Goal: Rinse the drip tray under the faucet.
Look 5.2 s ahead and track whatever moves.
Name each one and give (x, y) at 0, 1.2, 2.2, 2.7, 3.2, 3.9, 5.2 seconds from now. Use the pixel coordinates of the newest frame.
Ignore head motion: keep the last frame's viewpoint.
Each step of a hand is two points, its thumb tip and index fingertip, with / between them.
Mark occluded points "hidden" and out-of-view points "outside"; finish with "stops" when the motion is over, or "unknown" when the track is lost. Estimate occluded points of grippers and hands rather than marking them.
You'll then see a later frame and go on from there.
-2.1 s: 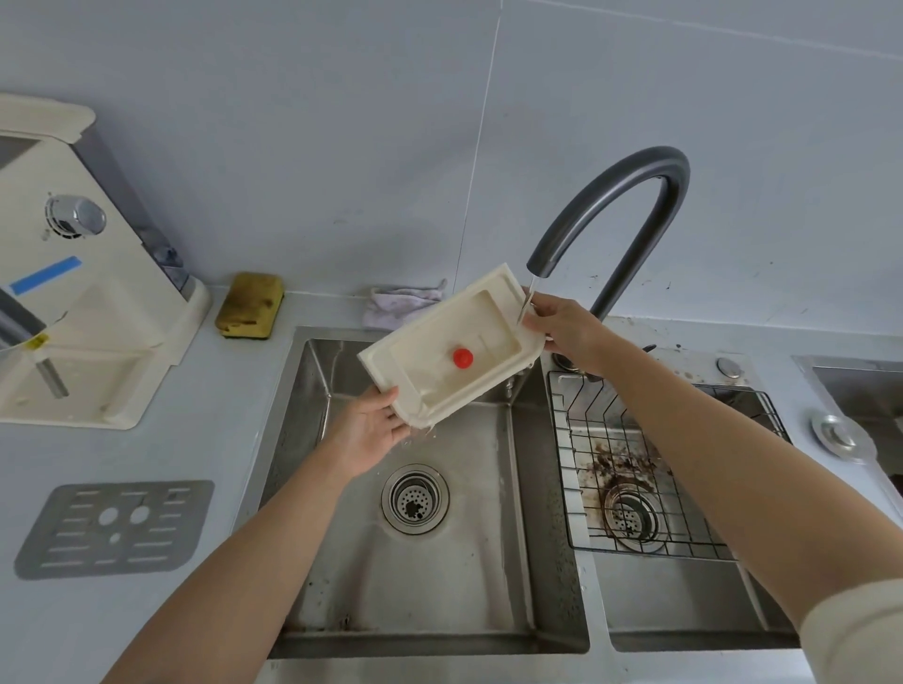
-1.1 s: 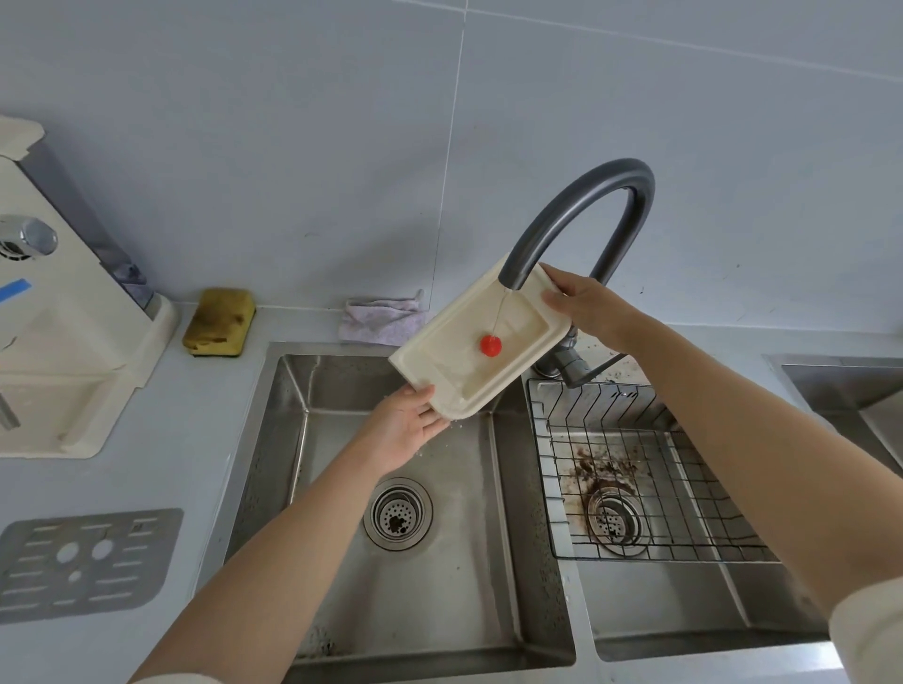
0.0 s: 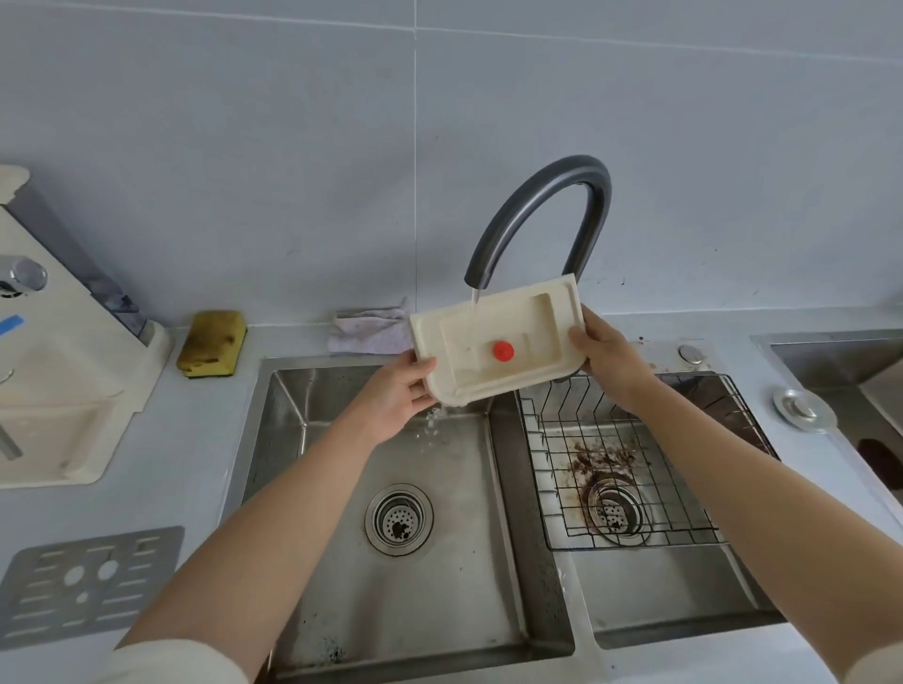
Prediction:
cream drip tray with red float: (499, 341) (511, 340) (455, 382) (416, 361) (401, 347) (454, 371) (477, 395)
left hand: (438, 361)/(443, 346) (457, 312)/(463, 313) (398, 368)/(407, 363) (350, 349)/(356, 346) (333, 341)/(344, 335) (398, 380)/(401, 362) (416, 399)/(423, 392)
right hand: (570, 329)/(559, 299) (573, 366)/(558, 351) (521, 402)/(505, 392) (484, 374)/(471, 370) (474, 353)/(460, 344) (525, 369)/(513, 356) (563, 339)/(594, 344)

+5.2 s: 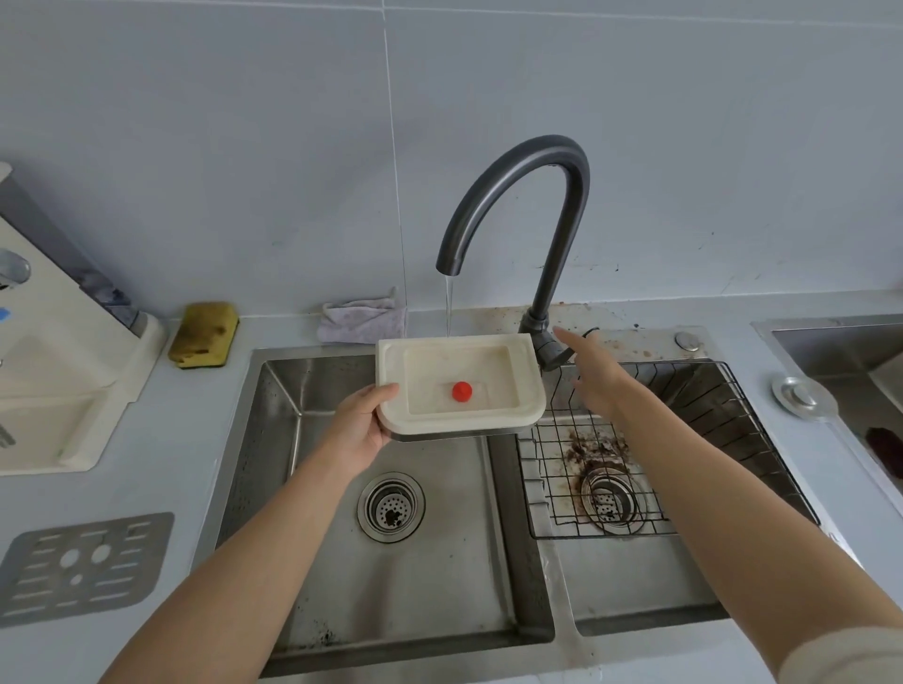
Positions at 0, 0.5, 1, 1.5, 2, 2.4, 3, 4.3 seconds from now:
cream drip tray with red float: (460, 384) (456, 382) (447, 383) (413, 419) (390, 455) (386, 460) (390, 470) (375, 458)
left hand: (398, 388)/(405, 381) (396, 387)/(403, 379) (386, 391)/(393, 383) (348, 417)/(357, 410) (339, 451)/(336, 414) (344, 462)/(309, 405) (348, 422)/(338, 441) (307, 429)/(318, 434)
right hand: (547, 327)/(582, 331) (536, 311)/(577, 322) (517, 364)/(563, 336) (451, 484)/(464, 396) (430, 513)/(433, 443) (427, 489)/(430, 476) (440, 459)/(440, 512) (421, 458)/(430, 470)

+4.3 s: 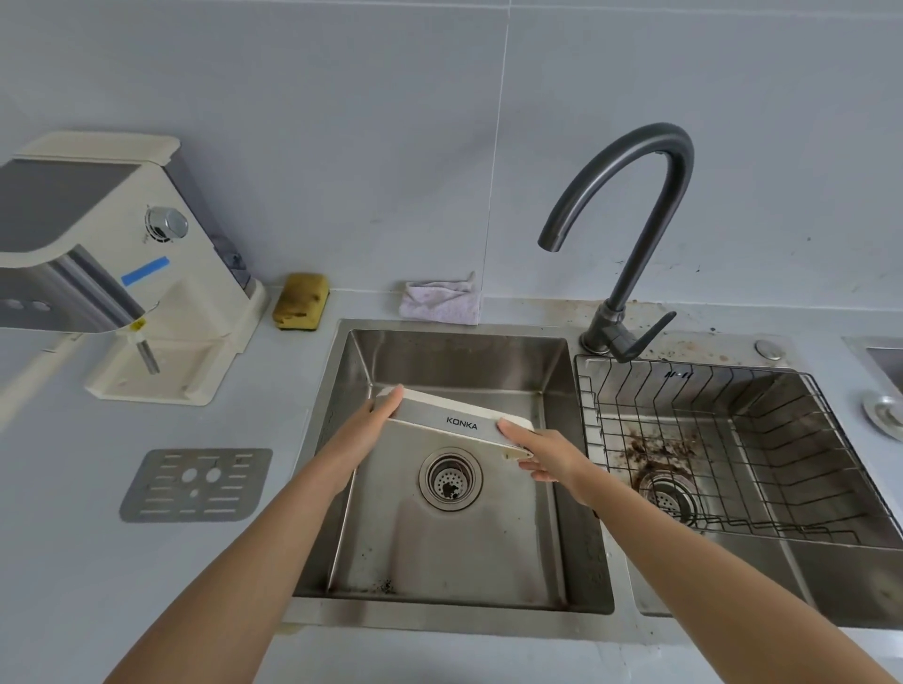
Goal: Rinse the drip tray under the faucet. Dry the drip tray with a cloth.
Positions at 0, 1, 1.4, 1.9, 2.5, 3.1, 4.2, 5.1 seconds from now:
cream drip tray with red float: (456, 420) (391, 371) (391, 379) (404, 377) (411, 373) (432, 353) (419, 366) (412, 357)
pale lilac cloth: (440, 300) (440, 300) (440, 300) (431, 303) (446, 305) (406, 333) (454, 350) (494, 342)
left hand: (402, 383)/(405, 393) (338, 371)/(348, 364) (347, 383)/(358, 373) (346, 363)/(368, 364) (338, 369)/(366, 362) (358, 344)/(388, 347) (352, 350)/(369, 353) (334, 342)/(358, 347)
right hand: (498, 424)/(501, 440) (452, 388)/(466, 326) (435, 308)/(429, 279) (430, 318)/(420, 296) (429, 292)/(431, 303) (389, 313)/(389, 286) (428, 316)/(430, 330) (463, 340)/(460, 343)

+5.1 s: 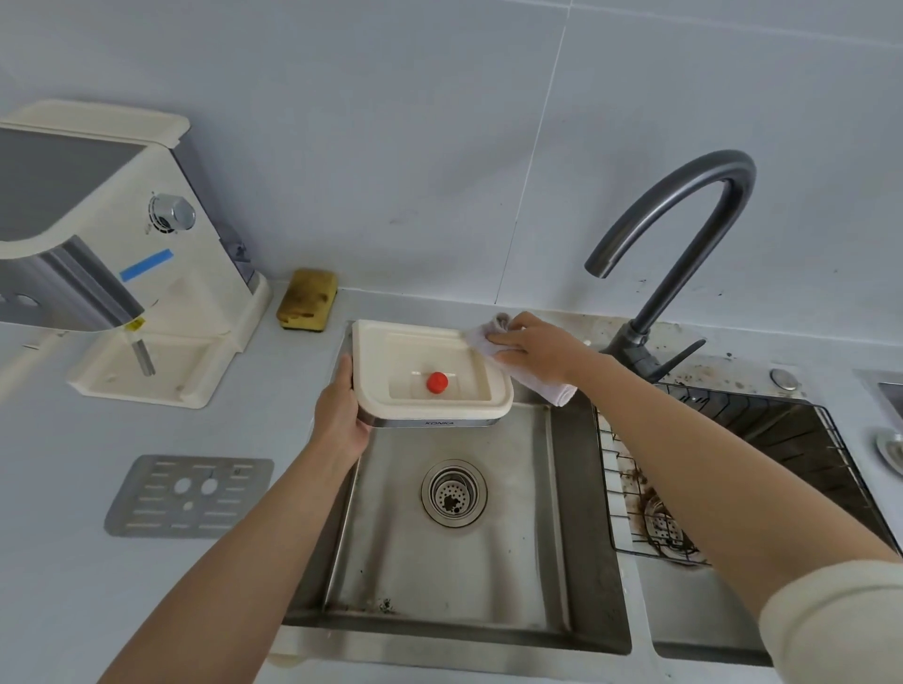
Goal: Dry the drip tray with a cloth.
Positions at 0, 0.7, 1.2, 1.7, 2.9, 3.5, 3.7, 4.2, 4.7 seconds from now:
cream drip tray with red float: (432, 374) (418, 374) (441, 376) (445, 379) (434, 378) (420, 373) (436, 371) (428, 370) (416, 355)
pale lilac cloth: (519, 362) (527, 411) (484, 389) (469, 410) (520, 403) (424, 356) (423, 360) (472, 341) (510, 350)
left hand: (350, 353)/(375, 360) (345, 359)/(371, 364) (370, 353)/(396, 364) (373, 348)/(405, 365) (369, 361)/(393, 366) (375, 371)/(403, 368) (383, 374)/(411, 366) (374, 376)/(391, 366) (340, 358)/(358, 357)
right hand: (488, 359)/(482, 360) (485, 385)/(504, 411) (461, 349)/(461, 376) (425, 388)/(451, 397) (480, 376)/(493, 397) (412, 382)/(417, 347) (409, 396)/(416, 362) (461, 371)/(470, 346) (509, 339)/(507, 314)

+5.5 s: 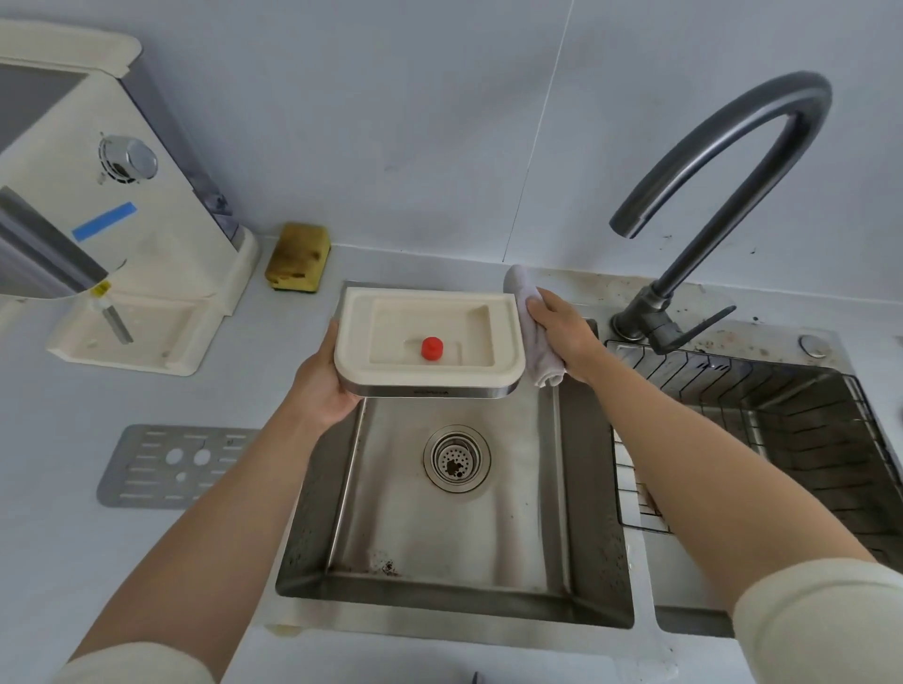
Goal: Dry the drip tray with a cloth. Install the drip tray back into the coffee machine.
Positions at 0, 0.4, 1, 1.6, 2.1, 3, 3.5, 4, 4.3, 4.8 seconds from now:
cream drip tray with red float: (430, 341) (430, 349) (419, 350) (409, 369) (365, 473) (110, 580) (117, 610) stops
pale lilac cloth: (533, 327) (511, 281) (491, 274) (503, 280) stops
left hand: (338, 318)/(374, 322) (343, 324)/(380, 333) (330, 330)/(373, 334) (309, 347)/(363, 348) (242, 462)/(295, 458) outside/(15, 586) (16, 570)/(6, 610) (45, 482)/(60, 446) (92, 469)/(107, 447) (103, 459)/(102, 457)
right hand: (530, 297)/(514, 300) (514, 275)/(488, 259) (493, 275)/(476, 248) (436, 441)/(473, 353) (418, 550)/(435, 439) (120, 665)/(214, 540) outside/(230, 571) (208, 498)/(278, 475) (219, 478)/(234, 472) (244, 478)/(261, 468)

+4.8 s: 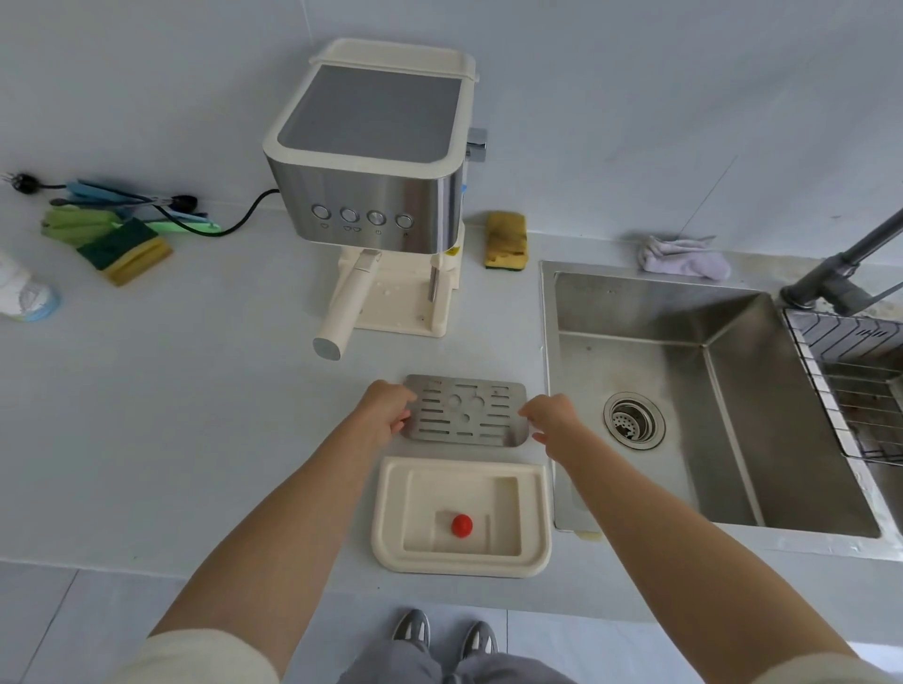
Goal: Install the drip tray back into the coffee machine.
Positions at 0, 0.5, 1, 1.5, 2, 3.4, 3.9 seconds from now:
cream drip tray with red float: (461, 516) (461, 516) (461, 516) (461, 516) (461, 516) (457, 495) (394, 377)
slotted metal drip grate: (464, 412) (461, 413) (469, 459) (462, 514) (462, 512) (456, 491) (395, 371)
left hand: (412, 399)/(411, 397) (409, 396)/(405, 402) (404, 442)/(389, 457) (399, 495)/(384, 505) (402, 497)/(375, 500) (420, 555)/(382, 456) (355, 423)/(329, 344)
right hand: (524, 416)/(533, 409) (519, 430)/(519, 421) (526, 457)/(539, 451) (520, 515)/(545, 509) (515, 509)/(541, 497) (497, 549)/(528, 448) (425, 424)/(447, 338)

